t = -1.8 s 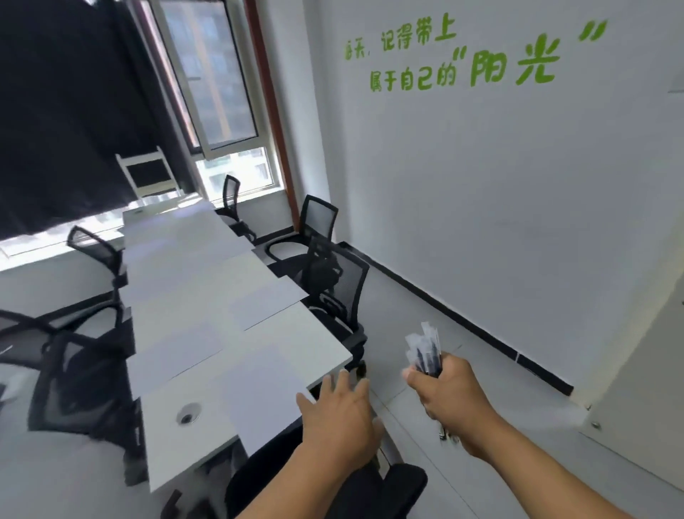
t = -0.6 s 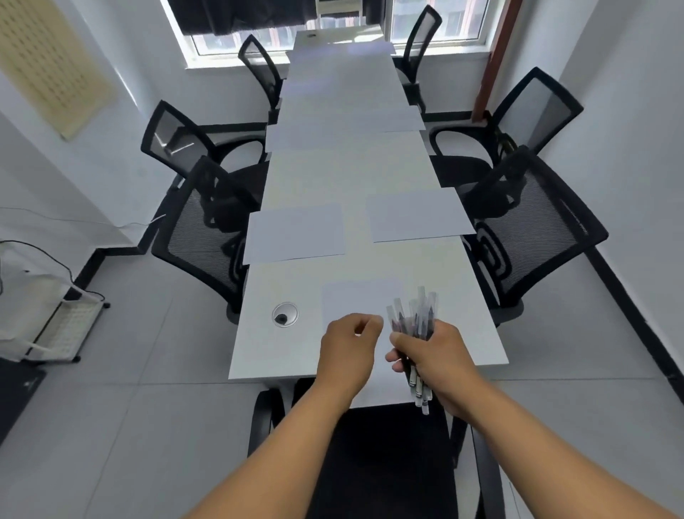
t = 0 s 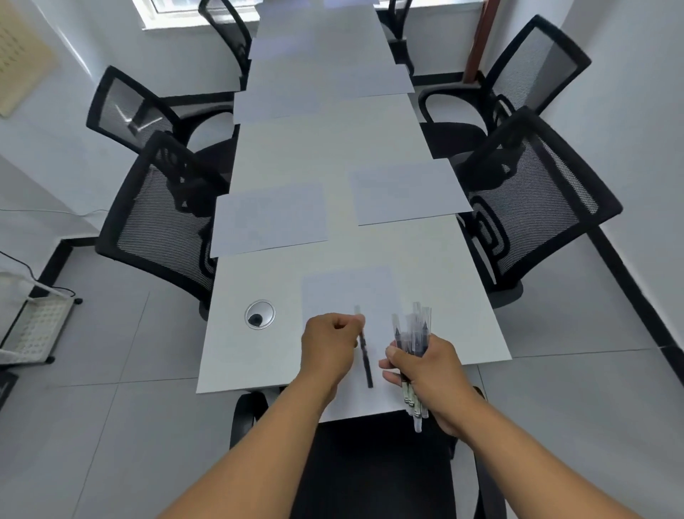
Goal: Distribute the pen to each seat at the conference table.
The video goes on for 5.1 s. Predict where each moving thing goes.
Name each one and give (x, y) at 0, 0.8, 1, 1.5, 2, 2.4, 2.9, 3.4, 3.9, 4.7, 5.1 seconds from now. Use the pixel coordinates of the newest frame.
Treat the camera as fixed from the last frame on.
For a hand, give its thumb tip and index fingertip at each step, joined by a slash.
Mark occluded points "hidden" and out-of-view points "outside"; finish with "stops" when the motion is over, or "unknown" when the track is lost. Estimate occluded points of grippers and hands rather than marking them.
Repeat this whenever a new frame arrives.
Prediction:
bunch of pens: (414, 364) (426, 365) (426, 366) (429, 365) (448, 446) outside outside outside outside outside (52, 58)
black pen with clear cap: (364, 351) (346, 346) stops
left hand: (359, 317)/(358, 341) (343, 317)/(333, 328) (345, 320)/(333, 329) (344, 321)/(329, 335) (311, 369)/(291, 379) outside outside outside outside outside (43, 4)/(40, 19)
right hand: (391, 350)/(391, 348) (404, 355)/(406, 356) (405, 354)/(407, 355) (403, 352)/(405, 351) (397, 421)/(395, 418) outside outside outside outside outside (49, 25)/(68, 35)

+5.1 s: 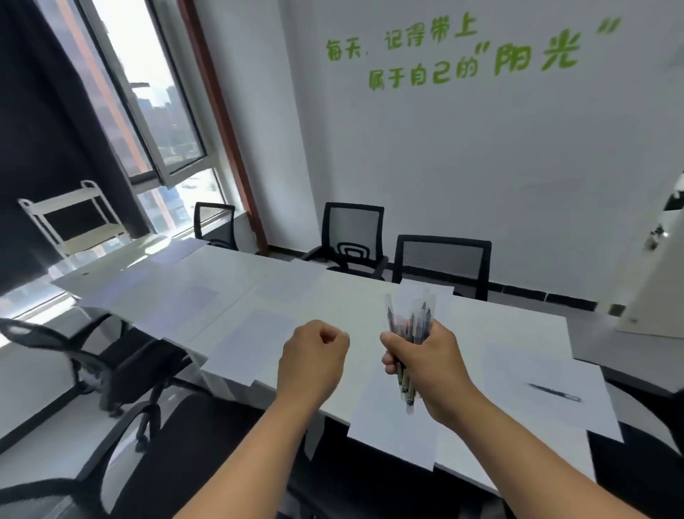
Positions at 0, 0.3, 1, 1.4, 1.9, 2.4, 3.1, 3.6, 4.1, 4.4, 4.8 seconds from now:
bunch of pens: (409, 351) (418, 336) (417, 370) (417, 387) (424, 397) (424, 398) (424, 391) (418, 377) (364, 360) (305, 359) (198, 371)
black pen with clear cap: hidden hidden (406, 371) (402, 387) (388, 403) (388, 401) (386, 392) stops
left hand: (343, 333)/(345, 346) (365, 314)/(366, 325) (402, 340)/(403, 349) (404, 357)/(396, 366) (394, 375)/(383, 380) (394, 376)/(386, 380) (389, 364)/(382, 372) (371, 352)/(363, 359) (318, 338)/(311, 354) (263, 335)/(257, 354) (154, 349)/(148, 371)
right hand: (385, 334)/(392, 331) (401, 323)/(405, 323) (407, 356)/(406, 360) (408, 371)/(406, 376) (413, 386)/(413, 388) (412, 387)/(413, 390) (411, 377)/(411, 382) (406, 367)/(403, 365) (351, 353)/(350, 352) (291, 350)/(293, 348) (183, 358)/(188, 356)

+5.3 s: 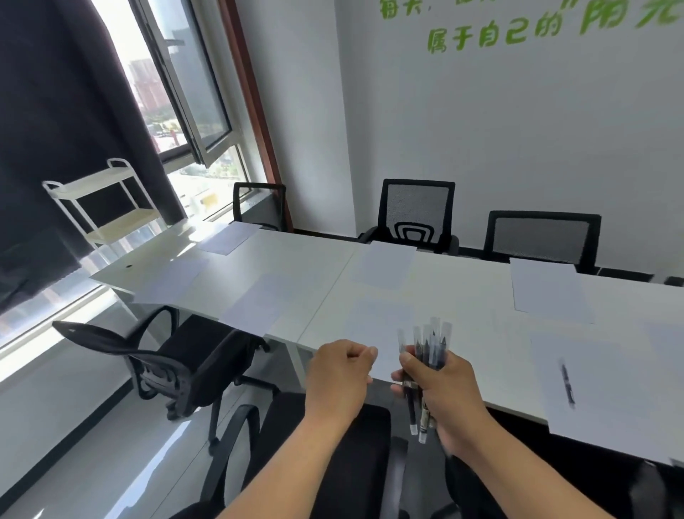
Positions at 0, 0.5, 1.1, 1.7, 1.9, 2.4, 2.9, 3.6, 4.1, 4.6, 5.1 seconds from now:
bunch of pens: (426, 377) (392, 333) (383, 335) (398, 350) (402, 352) (405, 356) (404, 355) (382, 338) (337, 320) (242, 328) (153, 312)
left hand: (371, 344)/(375, 359) (354, 300)/(356, 307) (370, 314)/(372, 319) (370, 316)/(367, 324) (372, 321)/(368, 325) (373, 325)/(366, 327) (371, 324)/(365, 327) (350, 311)/(344, 318) (297, 302)/(291, 313) (197, 308)/(192, 326) (107, 303)/(83, 328)
right hand: (404, 356)/(404, 355) (380, 316)/(379, 321) (372, 322)/(369, 326) (388, 339)/(387, 342) (392, 341)/(390, 343) (396, 345)/(393, 348) (394, 345)/(392, 347) (373, 326)/(373, 322) (325, 310)/(327, 310) (230, 310)/(234, 313) (141, 291)/(143, 297)

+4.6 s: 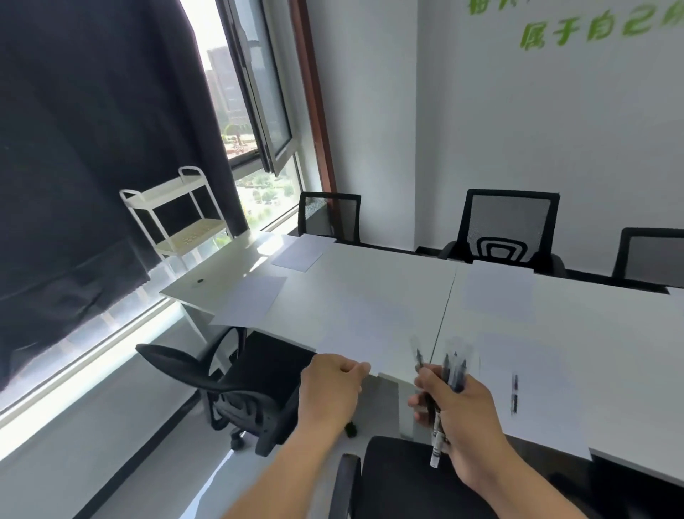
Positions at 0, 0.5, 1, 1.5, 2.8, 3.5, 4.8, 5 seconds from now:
bunch of pens: (444, 398) (346, 381) (321, 364) (272, 322) (372, 331) (379, 333) (364, 322) (355, 308)
left hand: (361, 360)/(355, 386) (267, 358)/(248, 399) (267, 331)/(252, 362) (250, 289)/(238, 310) (363, 303)/(353, 312) (354, 314)/(354, 315) (344, 305)/(345, 311) (336, 293)/(340, 298)
right hand: (421, 370)/(421, 372) (326, 348)/(322, 354) (304, 337)/(301, 342) (267, 301)/(264, 305) (370, 318)/(365, 321) (374, 320)/(373, 328) (363, 317)/(367, 306) (356, 300)/(357, 292)

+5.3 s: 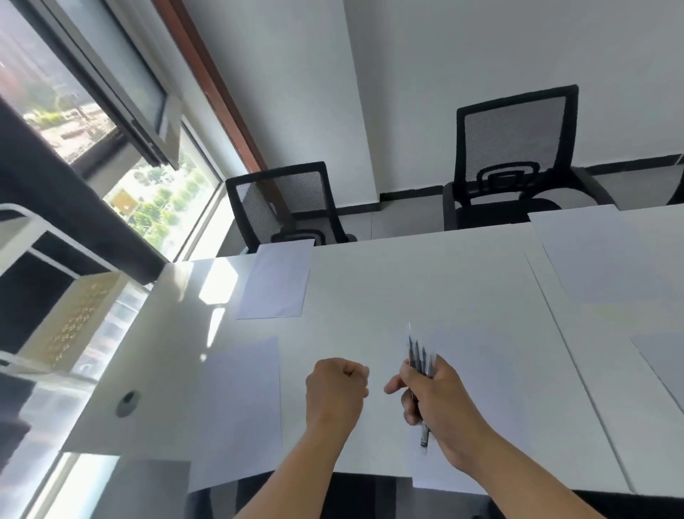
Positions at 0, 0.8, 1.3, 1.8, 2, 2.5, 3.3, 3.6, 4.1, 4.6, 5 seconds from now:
bunch of pens: (421, 387) (286, 354) (176, 347) (163, 370) (171, 377) (204, 392) (253, 403) (255, 406) (256, 407) (249, 393) (291, 386)
black pen with clear cap: hidden hidden hidden hidden hidden (180, 384) (212, 402) (213, 395) (218, 393) (207, 399) hidden
white sheet of paper: (237, 412) (237, 412) (237, 412) (237, 412) (237, 412) (237, 412) (225, 411) (223, 404) (226, 400) (192, 403) (192, 403)
left hand: (355, 370)/(367, 379) (225, 344)/(230, 363) (130, 326)/(132, 343) (137, 338)/(143, 355) (150, 341)/(156, 359) (199, 359)/(200, 371) (224, 378)/(218, 392) (231, 373)/(221, 381) (238, 371)/(229, 379) (228, 352)/(223, 355) (254, 324)/(244, 340)
right hand: (407, 366)/(405, 369) (270, 329)/(271, 343) (163, 324)/(167, 338) (151, 348)/(157, 358) (159, 357)/(165, 365) (195, 374)/(195, 382) (250, 380)/(243, 394) (253, 383)/(246, 397) (255, 385)/(247, 397) (248, 369)/(243, 380) (290, 351)/(286, 361)

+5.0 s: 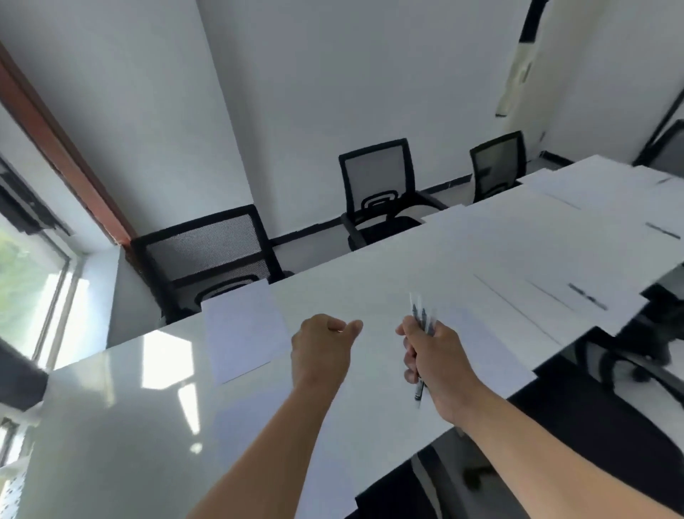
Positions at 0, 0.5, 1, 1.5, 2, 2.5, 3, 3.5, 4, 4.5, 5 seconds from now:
bunch of pens: (421, 349) outside hidden hidden hidden hidden outside outside outside outside outside
left hand: (357, 319)/(347, 340) outside unknown
right hand: (409, 321)/(400, 336) outside unknown

